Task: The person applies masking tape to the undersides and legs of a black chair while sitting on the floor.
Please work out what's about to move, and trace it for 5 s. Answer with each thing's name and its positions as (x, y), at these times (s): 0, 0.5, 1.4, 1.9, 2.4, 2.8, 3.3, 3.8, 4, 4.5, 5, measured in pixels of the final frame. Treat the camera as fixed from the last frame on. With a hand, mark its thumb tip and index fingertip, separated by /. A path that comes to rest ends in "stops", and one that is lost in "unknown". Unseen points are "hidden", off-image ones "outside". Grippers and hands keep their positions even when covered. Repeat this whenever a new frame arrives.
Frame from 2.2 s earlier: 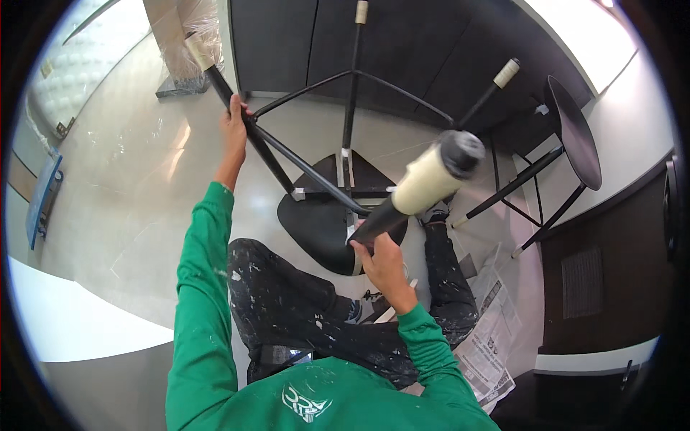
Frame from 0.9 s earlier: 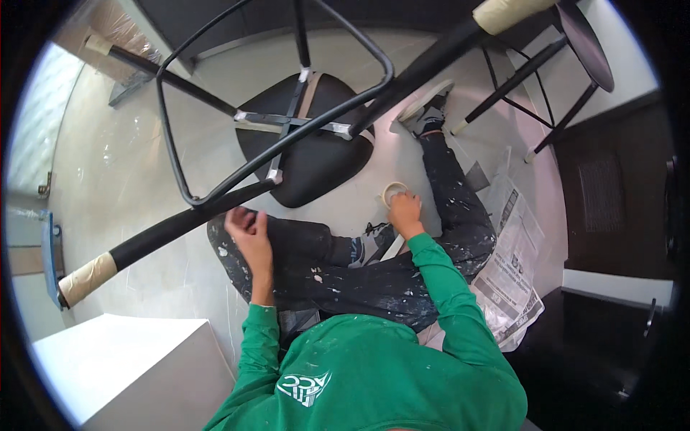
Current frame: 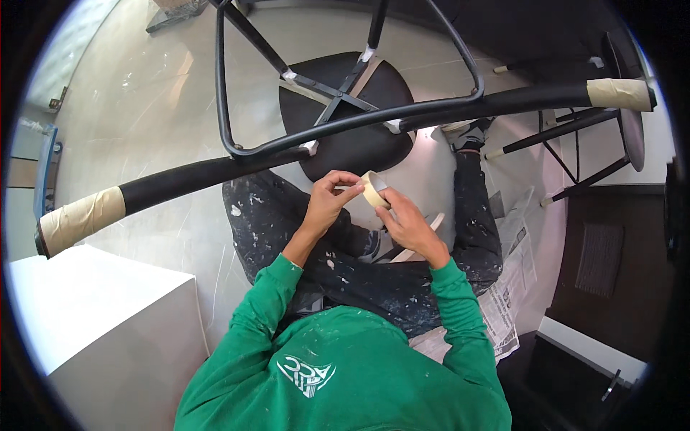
masking tape roll: (374, 191) (400, 172) (417, 170) (416, 166) (406, 155) (402, 150) (407, 161) (413, 172) (414, 172) (412, 163) (414, 162)
left hand: (361, 188)/(360, 181) (354, 138)/(350, 140) (355, 128)/(345, 130) (361, 136)/(355, 121) (358, 131)/(347, 112) (357, 125)/(344, 108) (348, 127)/(337, 117) (358, 130)/(348, 123) (357, 128)/(354, 128) (346, 122)/(339, 125) (357, 133)/(350, 122)
right hand: (379, 211)/(381, 200) (392, 178)/(394, 154) (411, 172)/(403, 158) (412, 169)/(405, 155) (401, 158)/(396, 146) (398, 155)/(393, 142) (404, 164)/(399, 152) (410, 177)/(404, 163) (410, 177)/(404, 163) (408, 169)/(402, 155) (408, 166)/(403, 152)

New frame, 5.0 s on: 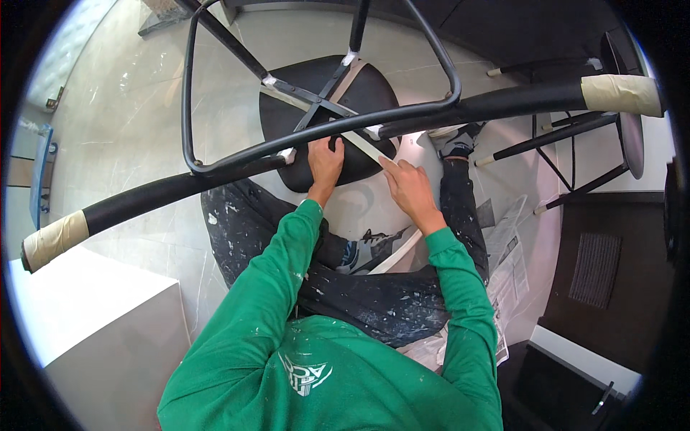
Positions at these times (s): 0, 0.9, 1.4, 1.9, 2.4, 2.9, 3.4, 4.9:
masking tape roll: (396, 170) (384, 156) (384, 150) stops
left hand: (339, 139)/(333, 128) (341, 136)/(327, 120) (341, 137)/(327, 121) (341, 135)/(327, 120) (340, 133)/(326, 118) (346, 147)/(345, 128) (348, 146)/(346, 125) (352, 143)/(341, 123)
right hand: (390, 174)/(385, 160) (381, 161)/(375, 146) (381, 157)/(376, 144) stops

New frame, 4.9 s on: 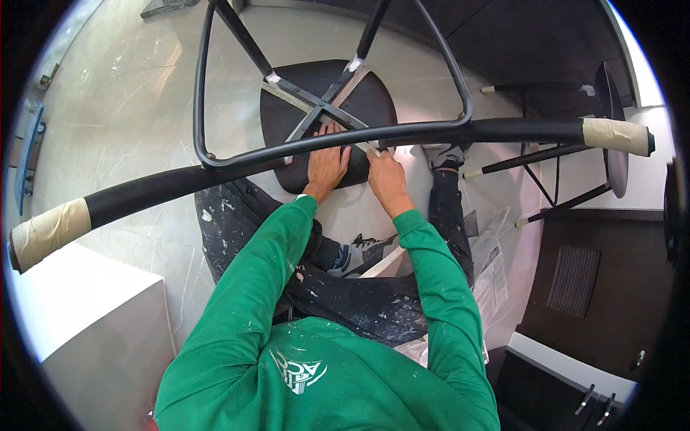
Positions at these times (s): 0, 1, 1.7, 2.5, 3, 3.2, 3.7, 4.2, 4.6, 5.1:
masking tape roll: (379, 156) (378, 157) (383, 164) (388, 166) (385, 164) (384, 164) (387, 167) (385, 170) (387, 176) (383, 172)
left hand: (348, 149)/(339, 127) (357, 161)/(357, 139) (363, 164)/(357, 140) (360, 165)/(356, 139) (351, 156)/(334, 128) (355, 153)/(333, 125) (354, 144)/(336, 122) (362, 180)/(373, 151) (358, 180)/(373, 151) (390, 148)/(380, 127)
right hand: (374, 161)/(372, 154) (372, 162)/(372, 156) (375, 167)/(373, 155) (384, 169)/(378, 155) (382, 169)/(377, 154) (381, 168)/(376, 154) (381, 168)/(377, 154) (378, 168)/(375, 154) (384, 173)/(385, 159) (378, 171)/(378, 171)

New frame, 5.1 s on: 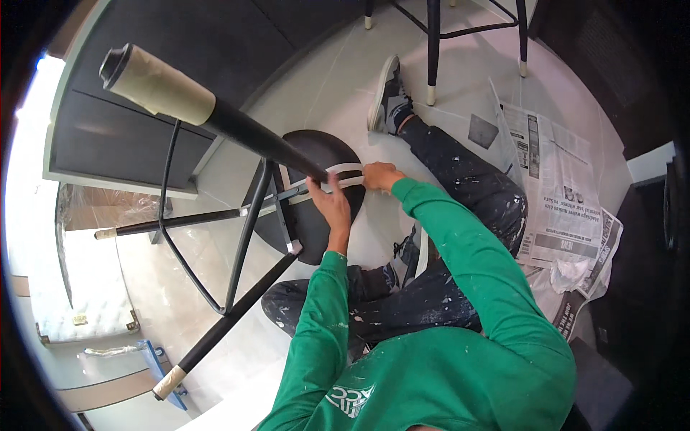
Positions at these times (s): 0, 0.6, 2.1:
black chair with taped legs: (280, 198) (278, 204) (264, 210)
left hand: (336, 175)/(316, 170) (314, 192)/(312, 188) (342, 196)/(358, 163)
right hand: (367, 183)/(371, 180) (362, 194)/(372, 191) (354, 192)/(352, 185)

